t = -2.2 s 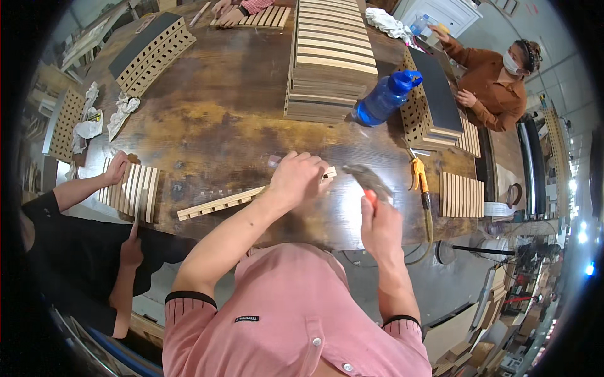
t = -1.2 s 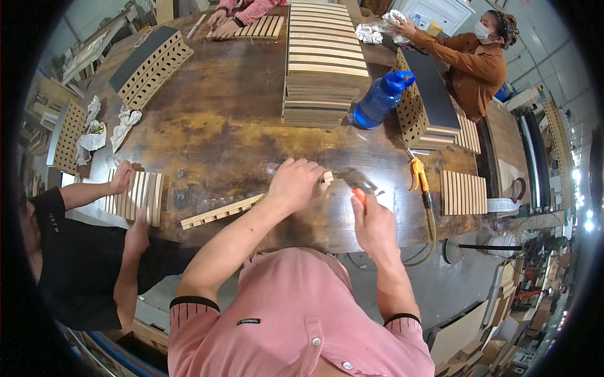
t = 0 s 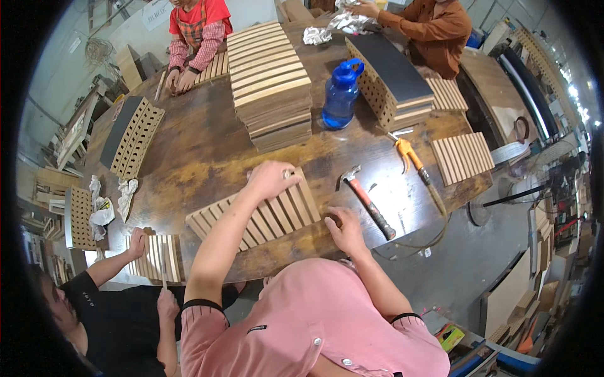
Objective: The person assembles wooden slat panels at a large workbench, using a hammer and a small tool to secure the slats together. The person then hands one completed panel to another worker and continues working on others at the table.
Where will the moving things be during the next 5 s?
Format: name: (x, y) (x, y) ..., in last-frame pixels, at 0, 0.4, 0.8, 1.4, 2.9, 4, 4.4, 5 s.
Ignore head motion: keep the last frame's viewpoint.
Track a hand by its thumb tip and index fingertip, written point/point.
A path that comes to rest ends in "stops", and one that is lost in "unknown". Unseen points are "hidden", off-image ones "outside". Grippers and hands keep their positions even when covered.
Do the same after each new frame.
wooden slat panel with black backing: (257, 215) (268, 230) (261, 228) (267, 224) (256, 226) (262, 231) (267, 228) (300, 216)
claw hammer with orange handle: (366, 201) (366, 201) (366, 201) (366, 201) (366, 199) (368, 189) stops
small metal hand tool: (286, 173) (274, 188) (264, 201) (270, 205) hidden hidden hidden hidden
left hand: (300, 180)/(291, 173) (281, 184)/(275, 183) (304, 206)/(302, 200) (308, 215)/(310, 205) (302, 221)/(302, 217) (221, 266)/(219, 266) (228, 251)/(225, 236) (261, 198)/(247, 199)
right hand: (328, 220)/(330, 209) (318, 230)/(325, 215) (318, 219)/(322, 215) (348, 208)/(352, 199) (366, 204)/(364, 197) (302, 202)/(306, 196) (314, 217)/(317, 212) (325, 224)/(329, 219)

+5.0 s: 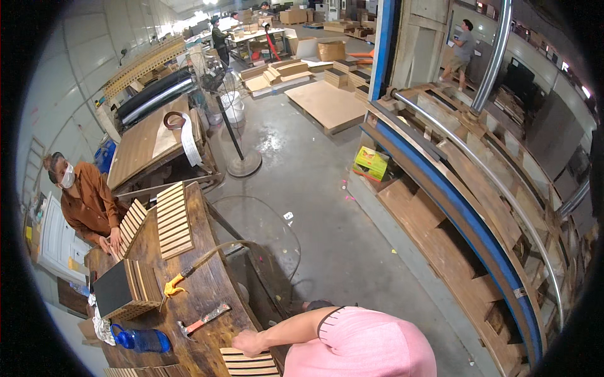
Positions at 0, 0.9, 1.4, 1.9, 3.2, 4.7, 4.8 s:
wooden slat panel with black backing: (251, 366) outside outside outside outside outside outside
claw hammer with orange handle: (204, 320) (204, 320) (204, 320) (204, 320) (207, 320) (199, 335) (197, 338)
left hand: outside outside outside outside (192, 373)/(187, 370) stops
right hand: (248, 350)/(244, 347) (257, 351)/(251, 346) (239, 353)/(230, 348) (212, 360)/(200, 351) (219, 332)/(205, 322) (199, 338)/(210, 336) (197, 341)/(207, 337)

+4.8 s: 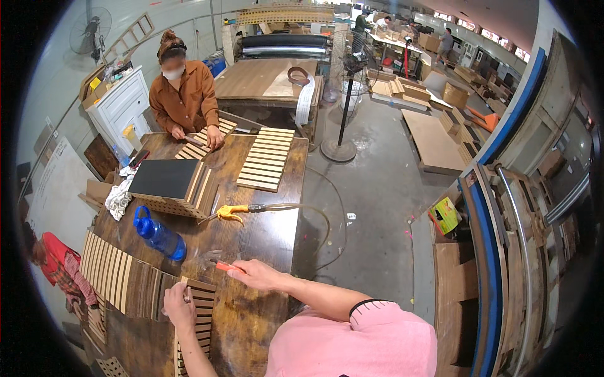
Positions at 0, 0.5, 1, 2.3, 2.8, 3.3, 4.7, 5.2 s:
wooden slat panel with black backing: (196, 330) (197, 329) (182, 333) (191, 338) (186, 338) (192, 308) (219, 321) (236, 316)
claw hammer with orange handle: (234, 270) (232, 270) (230, 271) (216, 272) (235, 254) (243, 253) stops
small metal hand tool: (187, 295) (187, 292) (189, 286) (195, 288) (189, 299) (148, 315) (182, 302) (186, 328)
left hand: (188, 291)/(185, 287) (187, 288)/(184, 284) (198, 283)/(190, 282) (199, 286)/(191, 285) (197, 292)/(187, 294) (148, 304)/(153, 300) (192, 294)/(193, 294) (187, 318)/(185, 317)
right hand: (230, 271)/(239, 274) (228, 272)/(234, 272) (229, 276)/(228, 270) (216, 277)/(219, 273) (236, 254)/(231, 242) (201, 285)/(189, 261) (245, 291)/(236, 281) (260, 284)/(258, 284)

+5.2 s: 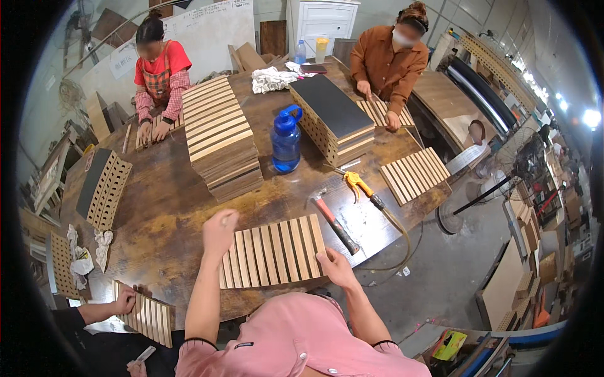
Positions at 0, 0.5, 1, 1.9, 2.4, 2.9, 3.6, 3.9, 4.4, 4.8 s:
wooden slat panel with black backing: (272, 253) (267, 258) (255, 256) (253, 246) (252, 250) (247, 244) (244, 239) stops
small metal hand tool: (226, 221) (217, 255) (212, 282) (195, 274) hidden hidden (190, 277) (190, 278) (193, 292) (196, 287)
left hand: (236, 216)/(234, 213) (225, 278)/(224, 277) (217, 279)/(214, 284) (198, 264)/(199, 265) (186, 273)/(189, 271) (184, 263)/(189, 260) (183, 255)/(190, 261) (183, 255)/(189, 260) stops
right hand: (319, 254)/(316, 251) (322, 265)/(323, 260) (310, 250)/(312, 246) (317, 222)/(318, 216) (302, 230)/(309, 221) (303, 227)/(305, 221) (303, 224)/(304, 218) (305, 223)/(305, 219) (300, 219)/(301, 216) (305, 218)/(305, 214)

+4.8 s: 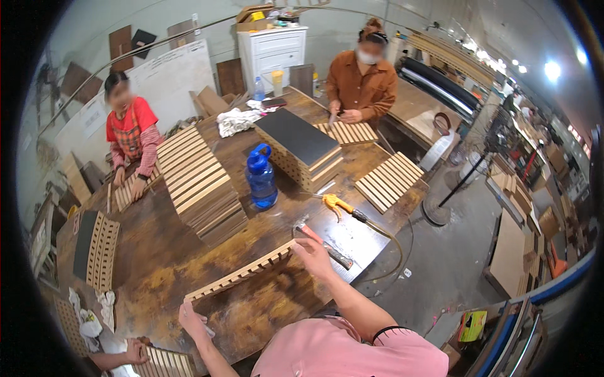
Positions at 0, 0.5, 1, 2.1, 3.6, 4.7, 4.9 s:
wooden slat panel with black backing: (243, 274) (249, 268) (268, 294) (253, 286) (258, 287) (335, 321) (374, 317)
small metal hand tool: (208, 331) (225, 322) hidden (194, 331) (203, 317) (256, 311) (291, 311)
left hand: (184, 301)/(193, 303) (198, 297)/(207, 297) (223, 319)/(227, 321) (195, 319)/(199, 318) (214, 313)/(203, 304) (268, 310)/(266, 307) (308, 308)/(306, 300)
right hand: (294, 246)/(294, 242) (298, 249)/(297, 245) (316, 261)/(315, 263) (311, 262)/(309, 254) (307, 264)/(301, 252) (397, 315)/(390, 304) (429, 313)/(419, 304)

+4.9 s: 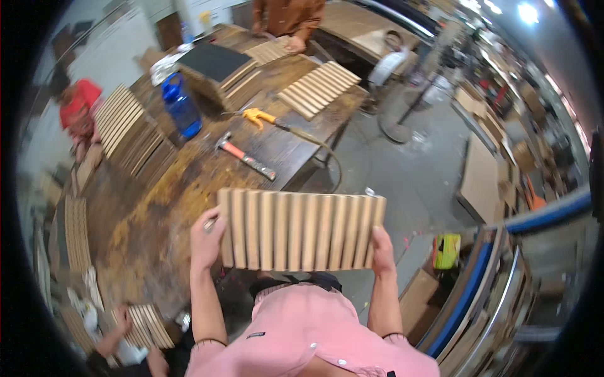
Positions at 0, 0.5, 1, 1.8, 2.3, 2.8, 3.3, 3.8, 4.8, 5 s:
wooden slat panel with black backing: (301, 231) (418, 229) (458, 201) (487, 149) (490, 124) (495, 104) (490, 91) (482, 79) (480, 73) (480, 72)
small metal hand tool: (210, 224) (365, 196) (437, 146) (467, 113) (472, 101) (480, 84) hidden hidden hidden hidden
left hand: (225, 220)/(224, 212) (382, 195)/(378, 182) (444, 150)/(442, 147) (471, 116)/(469, 117) (475, 103)/(473, 105) (484, 86)/(482, 88) (475, 78)/(473, 80) (469, 74)/(468, 75) stops
right hand: (374, 229)/(363, 219) (455, 263)/(446, 248) (472, 247)/(467, 247) (502, 172)/(497, 171) (504, 137)/(499, 135) (509, 119)/(502, 116) (503, 96)/(499, 95) (493, 78)/(490, 79) (489, 73)/(486, 71) (489, 72)/(486, 71)

